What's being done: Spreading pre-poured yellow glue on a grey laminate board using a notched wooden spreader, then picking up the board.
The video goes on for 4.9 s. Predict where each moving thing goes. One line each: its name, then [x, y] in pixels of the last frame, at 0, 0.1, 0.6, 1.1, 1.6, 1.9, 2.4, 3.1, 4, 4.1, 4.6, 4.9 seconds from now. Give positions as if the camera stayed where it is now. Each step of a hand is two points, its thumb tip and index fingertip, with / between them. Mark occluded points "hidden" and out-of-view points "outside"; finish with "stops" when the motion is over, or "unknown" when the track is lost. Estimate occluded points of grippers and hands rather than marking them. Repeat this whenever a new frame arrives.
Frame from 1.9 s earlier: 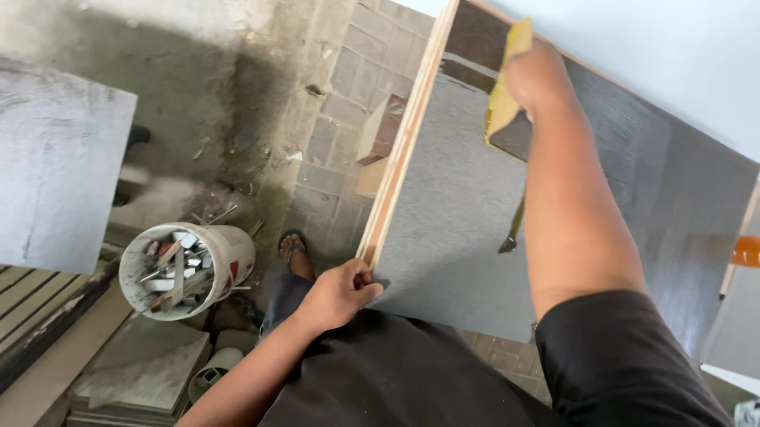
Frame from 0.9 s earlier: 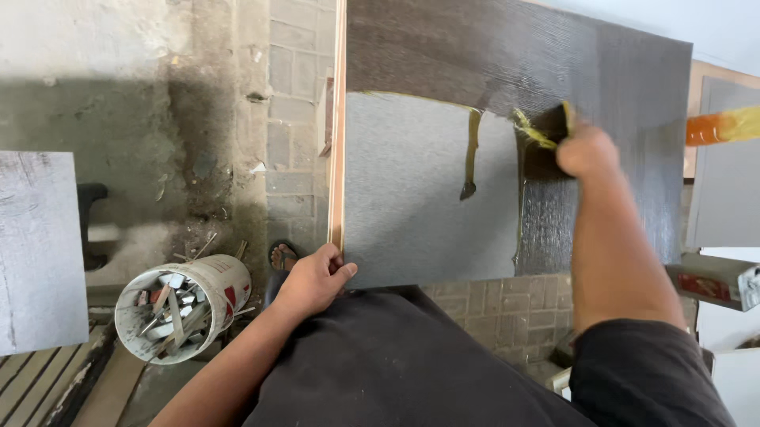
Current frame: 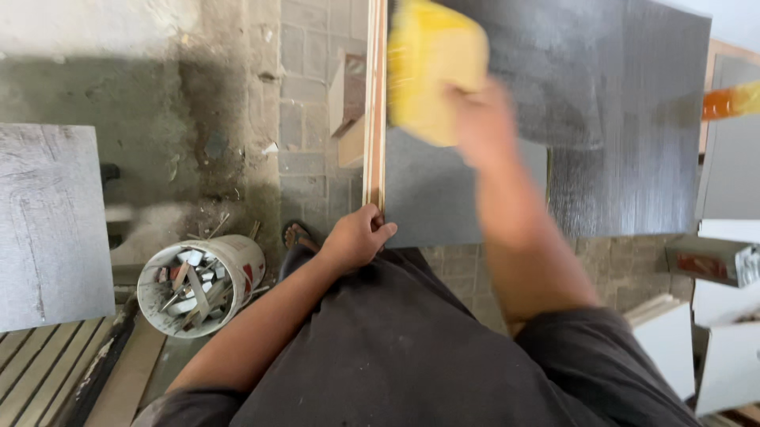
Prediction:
notched wooden glue spreader: [435, 69] [524, 98] [566, 146] [361, 132] [508, 163] [523, 148] [518, 262] [521, 199] [508, 179] [511, 182] [477, 170] [347, 183]
grey laminate board: [540, 113] [537, 114] [540, 117] [540, 118] [553, 130] [553, 158] [540, 172] [536, 173] [530, 154] [531, 151] [530, 149] [538, 146]
left hand: [393, 230]/[377, 235] [394, 231]/[381, 232] [391, 232]/[378, 231] [392, 240]/[380, 237] [395, 230]/[388, 234] [380, 225]/[381, 230] [371, 222]/[367, 219] [382, 222]/[384, 222] [373, 240]/[386, 237] [379, 240]/[382, 231] [376, 250]/[391, 245] [366, 252]/[381, 244]
right hand: [447, 96]/[444, 92] [533, 122]/[533, 111] [564, 165]/[564, 148] [375, 130]/[377, 100] [536, 183]/[517, 163] [561, 176]/[525, 148] [561, 280]/[538, 267] [526, 229]/[526, 209] [529, 211]/[522, 186] [533, 210]/[525, 193] [486, 187]/[482, 179] [368, 191]/[363, 161]

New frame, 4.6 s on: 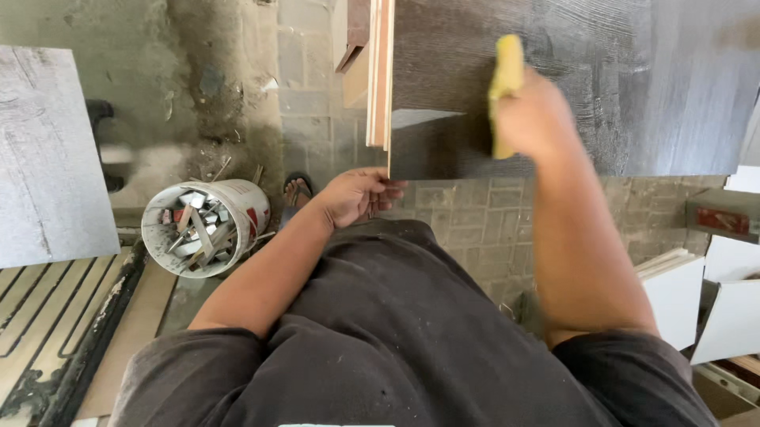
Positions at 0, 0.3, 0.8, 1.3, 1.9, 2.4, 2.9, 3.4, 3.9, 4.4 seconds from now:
notched wooden glue spreader: [506, 89] [353, 97] [542, 69] [487, 36] outside outside outside outside outside outside
grey laminate board: [570, 65] [580, 62] [586, 38] [573, 41] [593, 32] [578, 20] [601, 9] outside outside outside
left hand: [385, 186]/[402, 181] [374, 188]/[391, 181] [387, 170]/[391, 178] [390, 171]/[398, 179] [396, 171]/[396, 182] [392, 172]/[396, 184] [393, 169]/[400, 174] [395, 170]/[380, 189] [396, 168]/[391, 191] [391, 177]/[398, 191]
right hand: [515, 109]/[510, 100] [377, 105]/[371, 70] [577, 98]/[566, 75] [493, 38]/[487, 33] [578, 11]/outside outside outside outside outside outside

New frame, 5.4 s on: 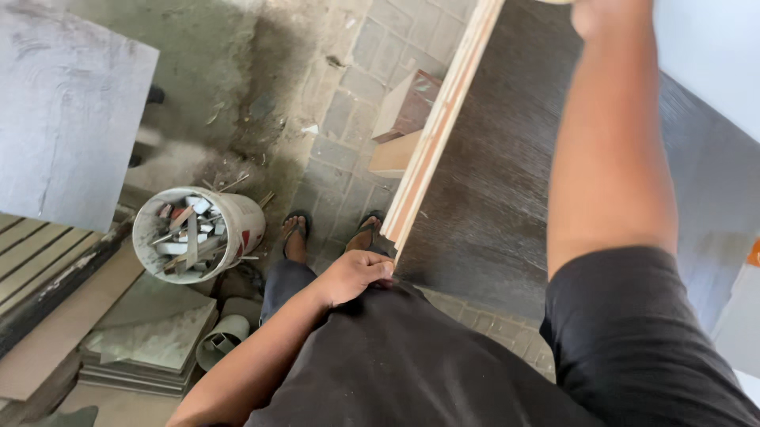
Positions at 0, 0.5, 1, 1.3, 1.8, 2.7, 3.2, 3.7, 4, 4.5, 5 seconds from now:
notched wooden glue spreader: hidden [642, 148] [595, 177] [560, 271] [518, 359] [508, 273] [375, 231] [682, 365] outside outside outside
grey laminate board: [588, 160] [593, 207] [593, 216] [588, 223] [575, 233] [585, 240] [572, 229] [554, 188] [560, 194] [583, 215] [572, 210]
left hand: [392, 268]/[399, 268] [394, 272]/[396, 280] [393, 271]/[390, 280] [380, 265]/[384, 269] [380, 258]/[386, 263] [390, 267]/[398, 267] [352, 263]/[364, 261] [376, 277]/[380, 275] [497, 343]/[490, 338] [544, 340]/[539, 332] [534, 336]/[537, 340]

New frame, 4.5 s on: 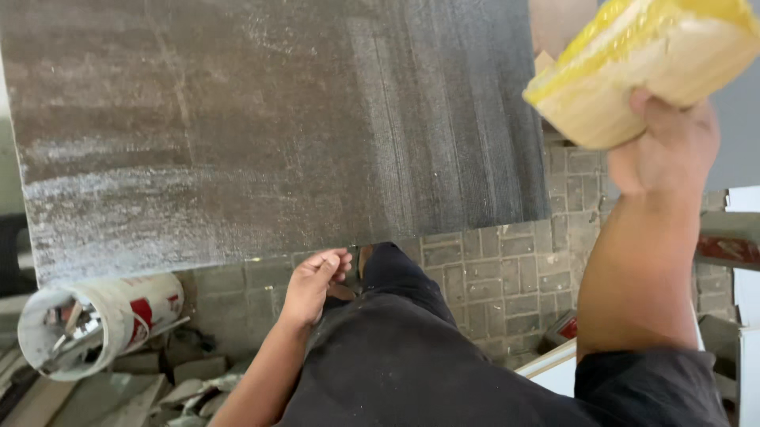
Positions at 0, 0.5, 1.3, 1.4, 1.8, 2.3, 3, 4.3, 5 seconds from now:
notched wooden glue spreader: [641, 65] outside [493, 42] [494, 54] [494, 98] [522, 221] outside [445, 167] [416, 37]
grey laminate board: [285, 107] [289, 109] [301, 129] [301, 132] [309, 153] [324, 157] [272, 135] [279, 165] [271, 135]
left hand: [334, 258]/[345, 252] [331, 259]/[340, 262] [332, 260]/[338, 264] [332, 260]/[337, 264] [330, 250]/[339, 254] [328, 241]/[332, 248] [336, 251]/[340, 265] [339, 246]/[351, 248] [338, 253]/[351, 260]
right hand: [631, 91]/[648, 32] outside outside [515, 5]/[500, 0] [548, 115]/[505, 103] [562, 238]/[525, 223] outside [494, 182]/[464, 170] [455, 51]/[428, 29]

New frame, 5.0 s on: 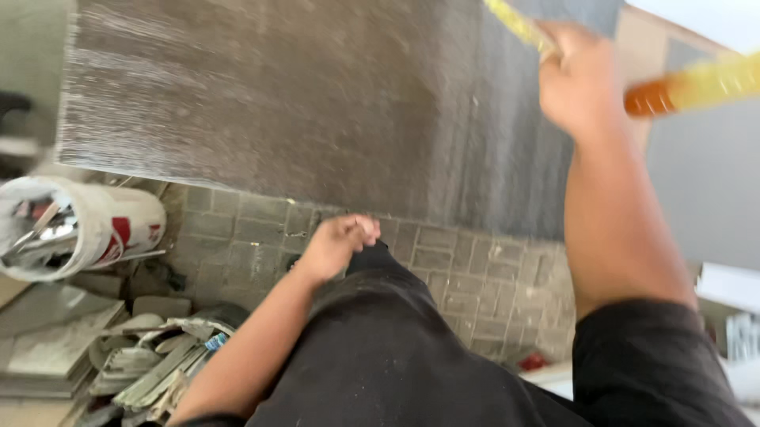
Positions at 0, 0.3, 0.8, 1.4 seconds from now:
notched wooden glue spreader: [522, 26] outside outside [442, 97]
grey laminate board: [338, 83] [346, 80] [351, 88] [327, 107]
left hand: [369, 220]/[377, 232] [341, 217]/[354, 225] [339, 217]/[354, 227] [340, 209]/[346, 222]
right hand: [558, 51]/[535, 22] outside outside [489, 120]/[458, 107]

